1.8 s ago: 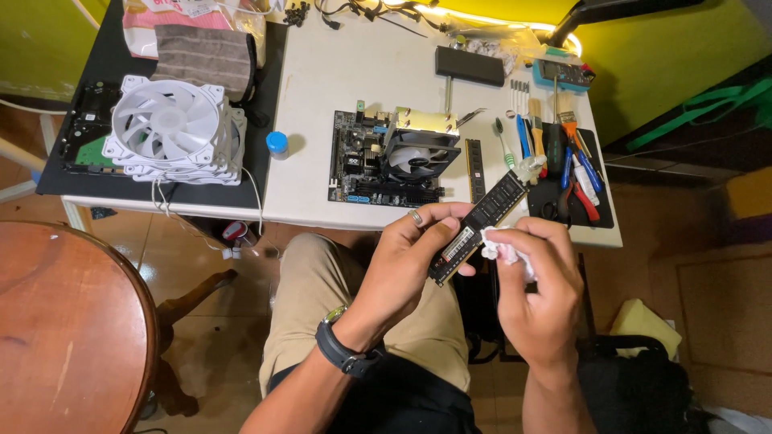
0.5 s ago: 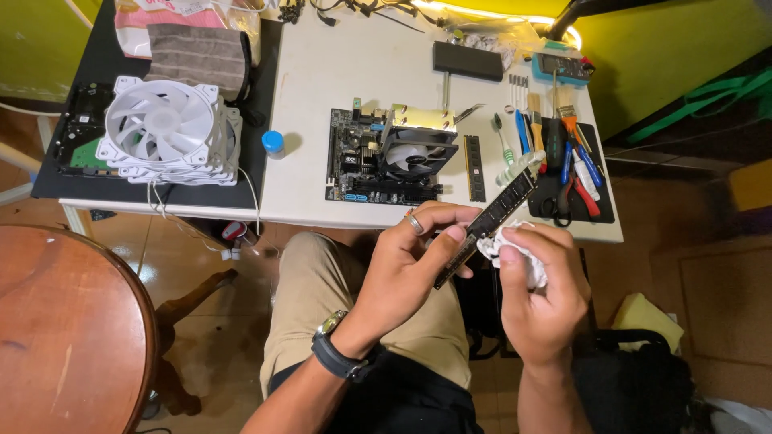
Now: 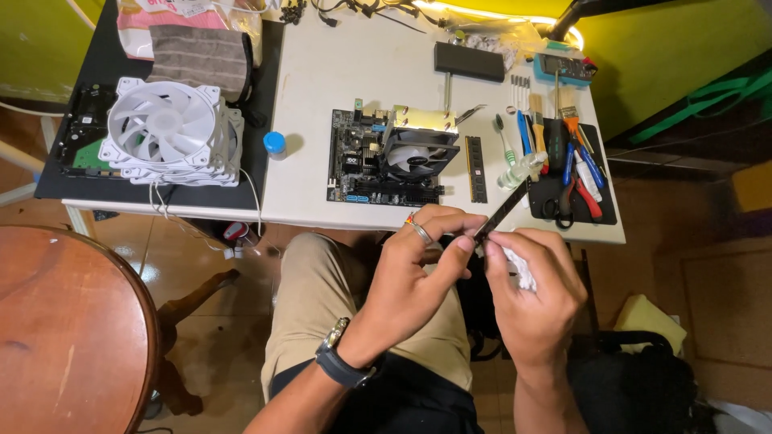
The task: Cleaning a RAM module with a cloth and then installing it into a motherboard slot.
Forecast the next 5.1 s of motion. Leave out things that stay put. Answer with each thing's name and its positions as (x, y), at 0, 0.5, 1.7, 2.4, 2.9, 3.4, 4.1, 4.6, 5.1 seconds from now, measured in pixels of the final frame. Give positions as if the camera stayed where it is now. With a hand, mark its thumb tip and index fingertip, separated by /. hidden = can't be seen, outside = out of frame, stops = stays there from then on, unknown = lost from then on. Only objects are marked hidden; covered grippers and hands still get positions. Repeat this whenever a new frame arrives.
black RAM module with white and red labels: (490, 224) (484, 224) (478, 222) (465, 215) (479, 231) (484, 223) (488, 218) (487, 213) (440, 180)
crumpled white tissue: (519, 265) (535, 263) (589, 184) stops
left hand: (468, 240)/(483, 222) (460, 229)/(475, 214) (452, 224)/(469, 207) (434, 216)/(453, 196) (443, 227)/(462, 210) (410, 268)/(401, 202) (415, 212)/(415, 221) (410, 204)/(412, 201) (372, 179)/(377, 182)
right hand: (493, 240)/(496, 235) (533, 249)/(529, 252) (503, 232)/(539, 173) (577, 217)/(564, 209) (552, 213)/(557, 158) (555, 233)/(573, 182) (568, 210)/(568, 203) (568, 203)/(560, 188) (486, 183)/(478, 167)

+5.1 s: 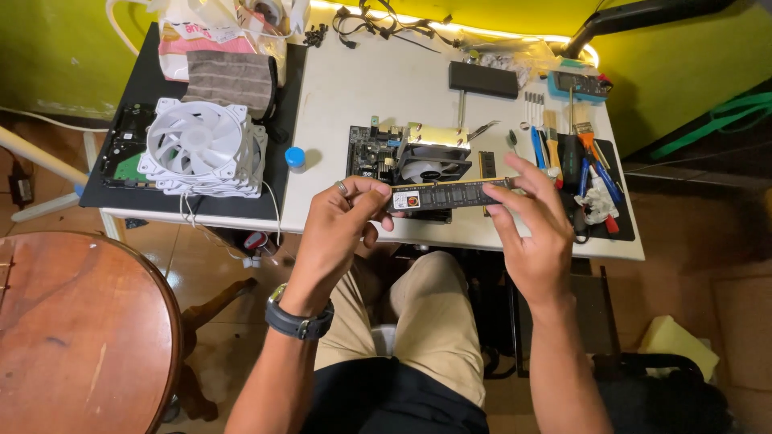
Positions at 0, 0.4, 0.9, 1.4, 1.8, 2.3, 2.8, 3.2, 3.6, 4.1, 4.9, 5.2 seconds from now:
black RAM module with white and red labels: (449, 195) (447, 185) (468, 214) (470, 263) (443, 263) (418, 264) (511, 195) (506, 191) (478, 180) (473, 182) (471, 190) (471, 190)
left hand: (384, 194)/(389, 197) (352, 182)/(355, 185) (459, 272)/(466, 243) (446, 269)/(452, 255) (410, 252)/(419, 251) (380, 250)/(383, 235) (366, 192)/(368, 193) (368, 196)/(368, 187) (369, 198)/(368, 188) stops
right hand: (494, 199)/(485, 184) (485, 194)/(480, 188) (475, 262)/(477, 243) (494, 270)/(499, 257) (474, 279)/(467, 267) (451, 272)/(444, 261) (514, 223)/(515, 215) (509, 217)/(516, 208) (482, 203)/(487, 194) (470, 207)/(477, 195) (555, 187)/(555, 182) (550, 182)/(549, 183)

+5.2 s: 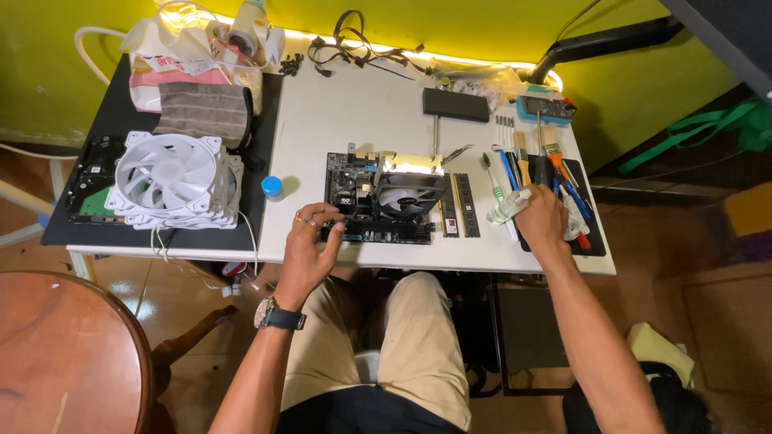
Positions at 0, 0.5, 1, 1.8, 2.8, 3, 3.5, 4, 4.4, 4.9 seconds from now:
small blue-handled brush: (508, 170) (605, 193) (427, 220) (391, 225) (401, 223) (402, 222) (389, 221) (387, 222) (382, 211) (394, 214)
right hand: (523, 200)/(522, 201) (594, 215)/(588, 186) (417, 229)/(419, 221) (372, 234)/(374, 226) (395, 238)/(394, 229) (390, 234)/(388, 225) (376, 235)/(373, 224) (378, 231)/(377, 225) (377, 222)/(373, 213) (392, 231)/(395, 223)

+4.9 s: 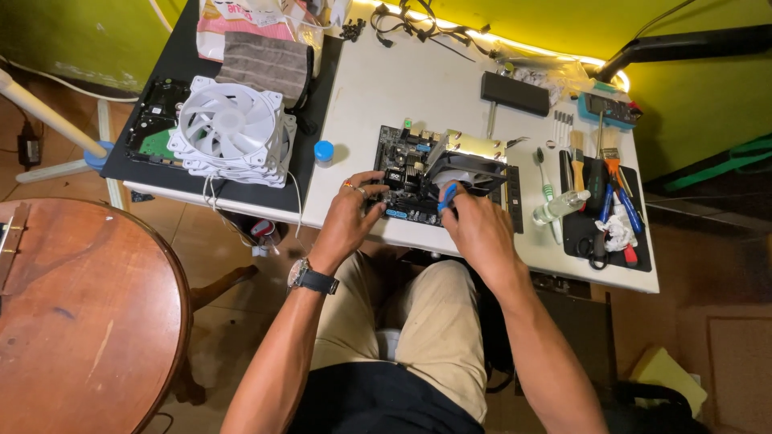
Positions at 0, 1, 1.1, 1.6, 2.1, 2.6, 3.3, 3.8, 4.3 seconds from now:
small blue-handled brush: (448, 197) (502, 206) (499, 203) (435, 199) (470, 209) (475, 209) (456, 200) (462, 203) (448, 203)
right hand: (445, 213)/(448, 206) (490, 203)/(484, 203) (490, 205)/(491, 199) (426, 202)/(423, 198) (462, 215)/(461, 207) (466, 215)/(467, 211) (450, 202)/(451, 197) (451, 203)/(448, 200) (436, 206)/(433, 201)

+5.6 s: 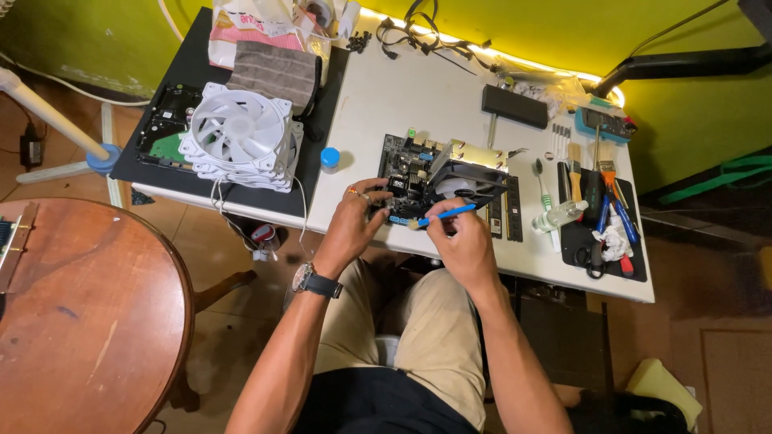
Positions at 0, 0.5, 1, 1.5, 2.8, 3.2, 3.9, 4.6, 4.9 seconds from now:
small blue-handled brush: (444, 215) (441, 214) (436, 215) (495, 207) (470, 205) (459, 205) (455, 207) (511, 214) (475, 209)
right hand: (436, 218)/(433, 213) (436, 217)/(435, 213) (426, 218)/(421, 212) (482, 213)/(485, 212) (460, 206)/(455, 201) (450, 208)/(444, 205) (446, 207)/(441, 203) (502, 214)/(498, 211) (465, 214)/(459, 209)

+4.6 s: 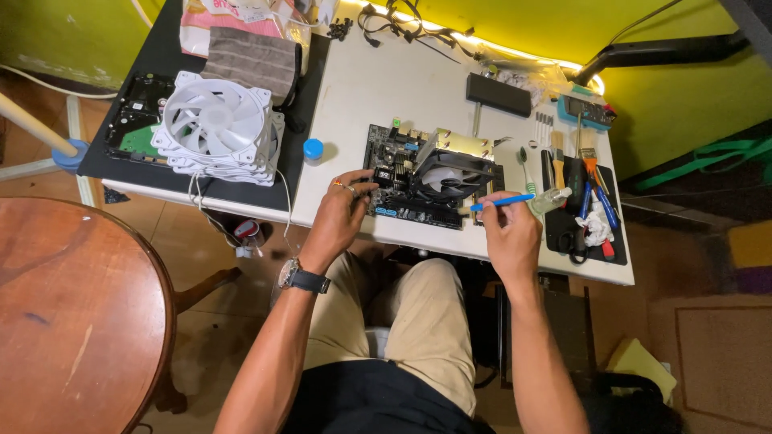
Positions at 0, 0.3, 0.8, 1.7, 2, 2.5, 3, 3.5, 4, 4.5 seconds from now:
small blue-handled brush: (498, 203) (462, 199) (455, 203) (580, 155) (541, 166) (550, 166) stops
black RAM module: (498, 180) (498, 180) (498, 180) (498, 180) (498, 180) (498, 180) (498, 180) (508, 195) (537, 214) (477, 250)
left hand: (363, 202)/(377, 187) (364, 201)/(377, 187) (365, 203)/(379, 189) (368, 208)/(391, 196) (369, 207)/(392, 197) (368, 208)/(391, 196) (368, 207)/(391, 196) (367, 208)/(390, 196) (371, 196)/(384, 181) (418, 246)/(422, 219)
right hand: (489, 204)/(485, 200) (452, 204)/(446, 200) (452, 205)/(447, 200) (573, 157)/(585, 149) (538, 170)/(546, 161) (656, 181)/(648, 181) (508, 230)/(515, 229) (504, 221)/(515, 222) (542, 254)/(548, 250) (501, 260)/(508, 268)

